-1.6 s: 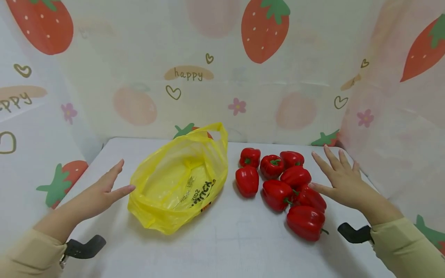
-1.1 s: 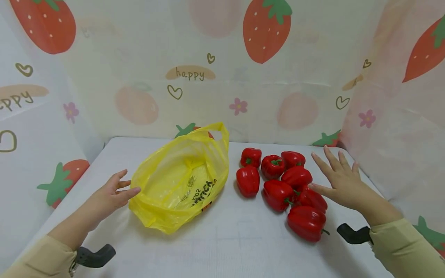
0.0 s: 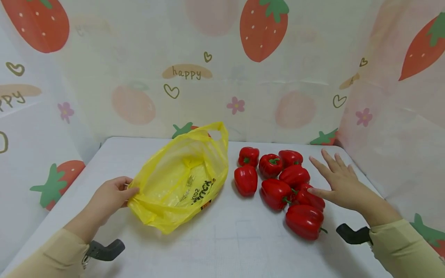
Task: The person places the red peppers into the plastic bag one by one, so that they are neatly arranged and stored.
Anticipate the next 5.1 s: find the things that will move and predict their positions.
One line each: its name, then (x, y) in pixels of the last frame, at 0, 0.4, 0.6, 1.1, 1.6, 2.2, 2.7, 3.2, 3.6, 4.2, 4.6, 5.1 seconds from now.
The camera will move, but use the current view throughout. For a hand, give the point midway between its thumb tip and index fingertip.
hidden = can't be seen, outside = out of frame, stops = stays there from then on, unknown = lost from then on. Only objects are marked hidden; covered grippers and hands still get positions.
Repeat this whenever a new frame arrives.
red bell pepper: (305, 221) (305, 221) (305, 221) (305, 221) (305, 221) (305, 221) (305, 225) (307, 227) (299, 227) (294, 229) (292, 231) (291, 233)
right hand: (301, 172) (302, 171) (303, 171) (303, 174) (303, 187) (301, 201) (300, 210) (300, 213) (291, 212) (287, 216) (286, 217) (283, 218)

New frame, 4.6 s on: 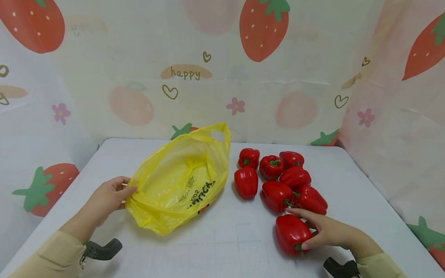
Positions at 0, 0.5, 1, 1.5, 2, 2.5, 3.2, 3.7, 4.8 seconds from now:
red bell pepper: (293, 235) (292, 237) (291, 238) (291, 235) (291, 225) (292, 212) (262, 189) (240, 176) (179, 170)
right hand: (286, 220) (284, 221) (282, 222) (282, 221) (283, 214) (284, 203) (257, 182) (235, 170) (179, 163)

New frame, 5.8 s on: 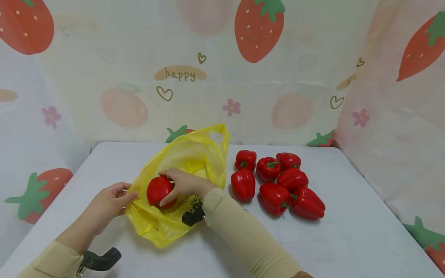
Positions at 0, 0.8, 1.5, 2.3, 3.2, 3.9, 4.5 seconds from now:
red bell pepper: (243, 185) (243, 185) (243, 185) (243, 185) (243, 185) (241, 194) (239, 209)
right hand: (161, 185) (163, 181) (179, 172) (213, 170) (240, 171) (237, 179) (233, 192)

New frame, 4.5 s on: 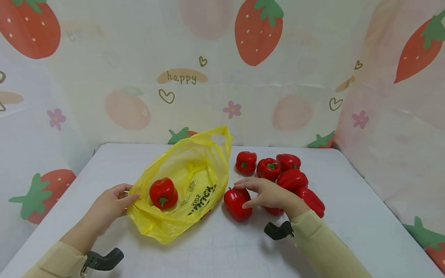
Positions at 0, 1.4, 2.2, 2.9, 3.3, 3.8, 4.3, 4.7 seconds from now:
red bell pepper: (238, 203) (234, 210) (234, 213) (236, 204) (233, 194) (218, 180) (199, 168) (187, 168)
right hand: (234, 192) (233, 201) (234, 204) (236, 196) (233, 187) (219, 174) (200, 164) (190, 164)

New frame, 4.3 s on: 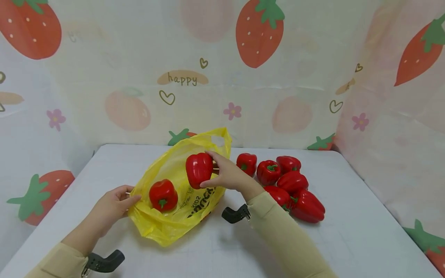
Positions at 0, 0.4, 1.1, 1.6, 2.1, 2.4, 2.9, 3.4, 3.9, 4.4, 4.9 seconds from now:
red bell pepper: (200, 170) (187, 169) (179, 169) (176, 171) (172, 171) stops
right hand: (200, 165) (190, 165) (181, 164) (179, 165) (176, 168) (177, 168) (177, 166) (185, 161) (204, 162) (232, 164) (259, 176)

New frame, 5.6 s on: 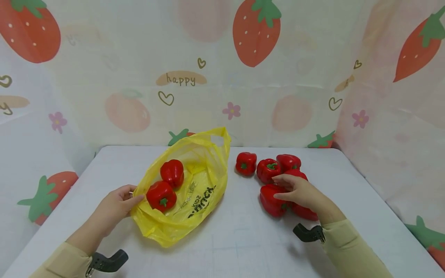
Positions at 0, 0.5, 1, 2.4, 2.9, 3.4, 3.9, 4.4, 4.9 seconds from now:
red bell pepper: (273, 200) (272, 201) (267, 205) (255, 213) stops
right hand: (267, 184) (267, 188) (264, 193) (256, 200) (253, 199) stops

